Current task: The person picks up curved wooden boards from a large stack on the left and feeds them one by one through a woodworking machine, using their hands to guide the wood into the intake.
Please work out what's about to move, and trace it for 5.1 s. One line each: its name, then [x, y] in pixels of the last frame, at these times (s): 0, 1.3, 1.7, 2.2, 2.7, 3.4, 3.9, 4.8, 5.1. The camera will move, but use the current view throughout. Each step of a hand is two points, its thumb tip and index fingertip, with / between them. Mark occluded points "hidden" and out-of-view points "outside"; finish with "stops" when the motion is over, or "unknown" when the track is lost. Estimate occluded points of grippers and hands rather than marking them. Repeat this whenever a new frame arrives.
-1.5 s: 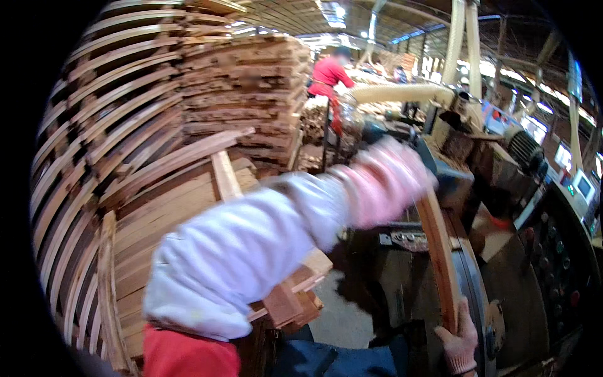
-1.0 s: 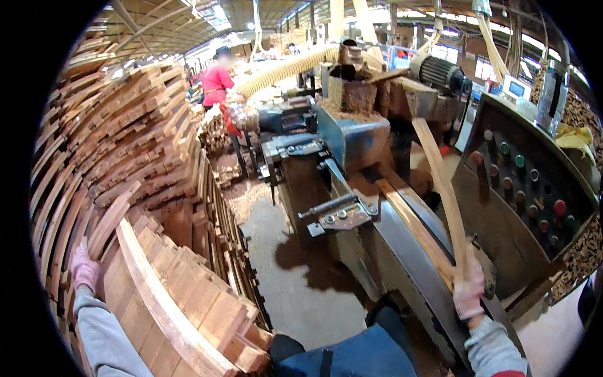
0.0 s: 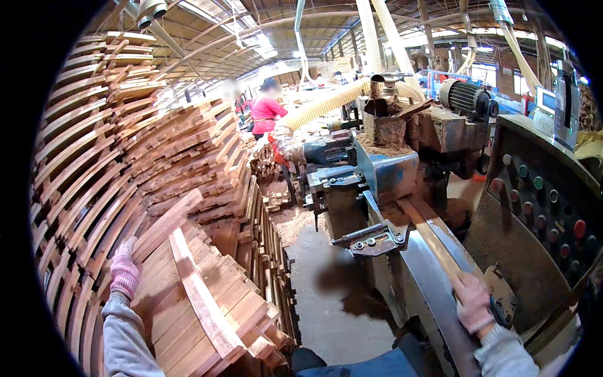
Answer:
curved wooden board: [162, 229] [438, 190] [444, 260] [438, 250] [427, 233] hidden hidden hidden hidden
curved wooden board: [200, 297] [200, 297] [200, 297] [198, 295] [322, 260] [440, 226] [439, 263] [423, 228] hidden
curved wooden board: [118, 346] [118, 346] [118, 346] [118, 346] [118, 346] [113, 326] [112, 318] [117, 325] [166, 367]
left hand: [135, 264]/[133, 239] [156, 271]/[166, 245] [175, 261]/[189, 242] [181, 265]/[187, 259] [293, 251]/[298, 239] [159, 274]/[150, 242] [125, 331]/[108, 322] [127, 336]/[124, 338] [152, 316]/[155, 319]
right hand: [458, 296]/[456, 280] [450, 266]/[465, 238] [462, 336]/[475, 305] [459, 305]/[457, 287] [389, 305]/[392, 259] [464, 299]/[475, 272] [463, 322]/[467, 300] [438, 254]/[434, 239] outside/[270, 366]

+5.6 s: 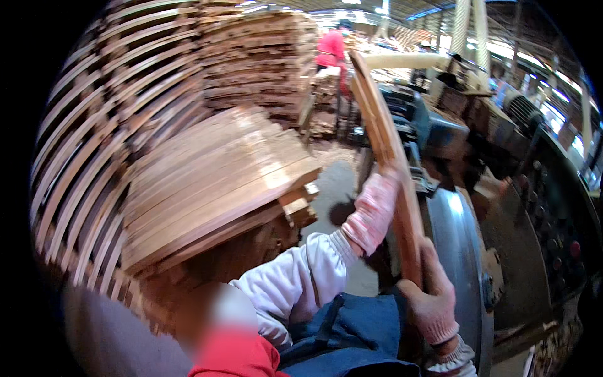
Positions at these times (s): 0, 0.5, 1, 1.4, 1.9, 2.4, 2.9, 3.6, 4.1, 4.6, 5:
curved wooden board: [396, 170] [487, 203] [461, 193] [462, 250] [461, 194] hidden hidden hidden hidden hidden hidden
curved wooden board: [388, 172] [463, 234] [456, 201] [456, 201] hidden hidden hidden hidden hidden hidden hidden
curved wooden board: [226, 215] [226, 215] [226, 215] [228, 187] [301, 180] [465, 280] [484, 166] [462, 237] [451, 190] hidden hidden
curved wooden board: hidden hidden hidden hidden hidden hidden [243, 189] [238, 182] [316, 170] [447, 225] [472, 244]
left hand: [395, 168]/[399, 165] [283, 234]/[275, 199] [197, 235]/[201, 192] [191, 226]/[197, 182] [311, 181]/[327, 165] [404, 196]/[429, 181] [213, 213]/[221, 172] [195, 209]/[210, 167] [340, 180]/[354, 169] [448, 238]/[460, 235] [319, 166]/[338, 137]
right hand: [403, 288]/[427, 245] [464, 289]/[485, 268] [453, 270]/[472, 247] [462, 319]/[463, 303] [444, 232]/[448, 214] [450, 347]/[474, 320] [467, 226]/[487, 209] [463, 296]/[468, 277] [438, 223]/[445, 200] [442, 323]/[468, 297] [459, 318]/[483, 297]

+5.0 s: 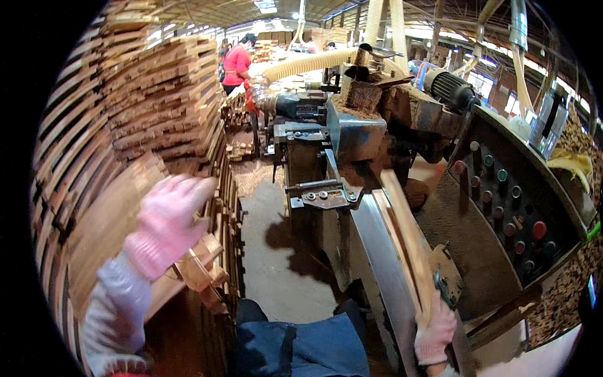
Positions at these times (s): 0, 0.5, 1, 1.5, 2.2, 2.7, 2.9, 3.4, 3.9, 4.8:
curved wooden board: [412, 240] [377, 170] [398, 245] [374, 193] hidden hidden hidden hidden hidden hidden
curved wooden board: [135, 249] [135, 249] [139, 232] [199, 227] [409, 245] [384, 160] [387, 226] [377, 202] [352, 184] hidden
curved wooden board: hidden hidden hidden hidden hidden [135, 232] [135, 235] [127, 241] [302, 192] [390, 152]
left hand: [202, 222]/[212, 186] [125, 282]/[116, 240] [113, 277]/[106, 236] [220, 225]/[235, 207] [179, 217]/[186, 179] [124, 269]/[116, 231] [122, 272]/[114, 233] [118, 257]/[118, 222] [330, 234]/[339, 223] [123, 263]/[114, 228]
right hand: [419, 319]/[440, 293] [395, 239]/[409, 216] [418, 315]/[420, 294] [371, 241]/[376, 220] [418, 323]/[438, 296] [391, 236]/[409, 210] [406, 310]/[420, 282] [396, 249]/[397, 234] [361, 306]/[376, 257] [394, 227]/[411, 204]

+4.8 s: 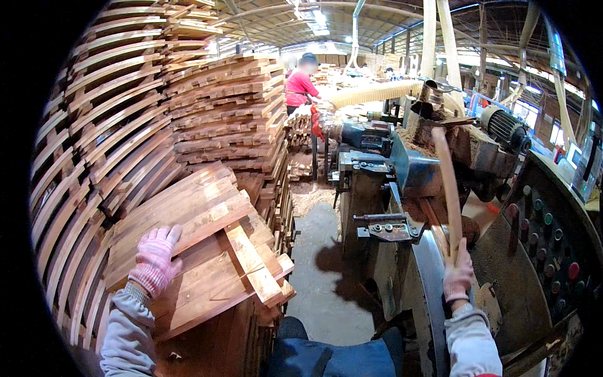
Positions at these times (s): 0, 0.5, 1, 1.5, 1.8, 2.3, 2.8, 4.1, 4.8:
curved wooden board: [451, 193] [454, 285] [440, 231] [427, 211] hidden hidden hidden hidden hidden
curved wooden board: [184, 236] [190, 232] [258, 234] [445, 295] [473, 259] [444, 207] [449, 268] hidden hidden
curved wooden board: hidden hidden hidden [184, 228] [184, 228] [184, 228] [195, 213] [466, 219] [461, 286]
left hand: [179, 264]/[175, 230] [164, 262]/[165, 225] [264, 238]/[279, 222] [376, 238]/[394, 221] [232, 215]/[236, 185] [171, 253]/[169, 220] [157, 241]/[161, 209] [173, 231]/[170, 203] [157, 240]/[156, 208]
right hand: [448, 265]/[466, 243] [453, 359]/[462, 338] [430, 274]/[435, 253] [445, 375]/[467, 348] [459, 340]/[479, 319] [446, 283]/[461, 260] [458, 327]/[461, 310] [457, 302]/[478, 280] [453, 362]/[469, 339]

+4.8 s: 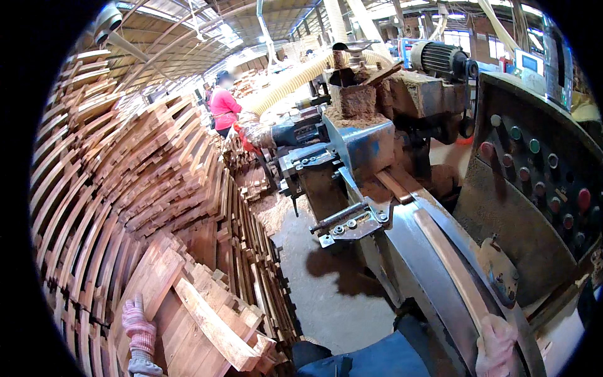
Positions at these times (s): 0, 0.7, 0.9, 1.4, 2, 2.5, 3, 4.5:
curved wooden board: [454, 269] [341, 258] [341, 258] hidden hidden hidden hidden hidden
curved wooden board: [155, 287] [269, 253] [364, 257] [469, 195] [448, 249] [400, 206] [364, 215] hidden
curved wooden board: hidden [134, 312] [134, 312] [134, 312] [156, 281] [139, 300] [319, 230] [425, 220]
curved wooden board: hidden hidden hidden hidden [137, 281] [137, 281] [137, 281] [148, 285]
left hand: [149, 324]/[134, 295] [303, 268]/[307, 257] [356, 263]/[364, 247] [149, 298]/[133, 273] [148, 320]/[133, 288] [144, 314]/[135, 289] [335, 251]/[342, 233] [147, 303]/[139, 279]
right hand: [478, 336]/[486, 311] [385, 294]/[383, 251] [430, 335]/[444, 289] [486, 285]/[499, 257] [482, 321]/[490, 295] [442, 249]/[437, 236] [408, 322]/[413, 276] [461, 273]/[459, 262]

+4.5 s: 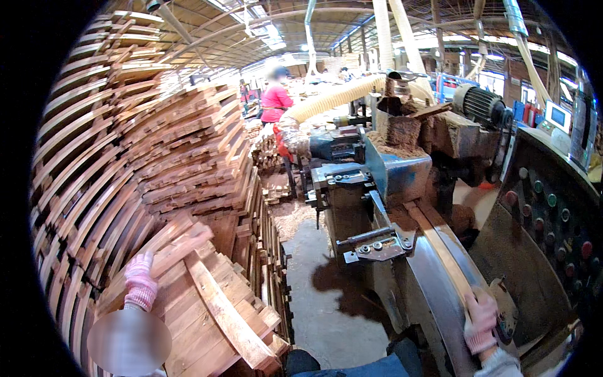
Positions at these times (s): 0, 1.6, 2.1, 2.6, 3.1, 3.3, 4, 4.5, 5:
curved wooden board: [160, 262] [444, 246] [455, 273] [431, 240] hidden hidden hidden hidden hidden
curved wooden board: [155, 243] [155, 243] [162, 253] [320, 242] [475, 299] [473, 223] [462, 301] [437, 239] [414, 227]
curved wooden board: hidden [154, 246] [154, 246] [154, 246] [154, 246] [154, 246] [155, 249] [196, 241] [448, 299]
left hand: [152, 279]/[150, 254] [149, 279]/[139, 247] [137, 279]/[137, 250] [338, 259]/[352, 246] [176, 243]/[175, 216] [155, 267]/[146, 240] [144, 259]/[143, 244] [204, 235]/[212, 217] [388, 258]/[404, 240]
right hand: [469, 308]/[470, 298] [467, 323]/[480, 297] [477, 321]/[479, 306] [395, 322]/[407, 275] [481, 367]/[498, 341] [481, 306]/[495, 282] [476, 365]/[488, 341] [449, 270]/[451, 250] outside/[484, 349]

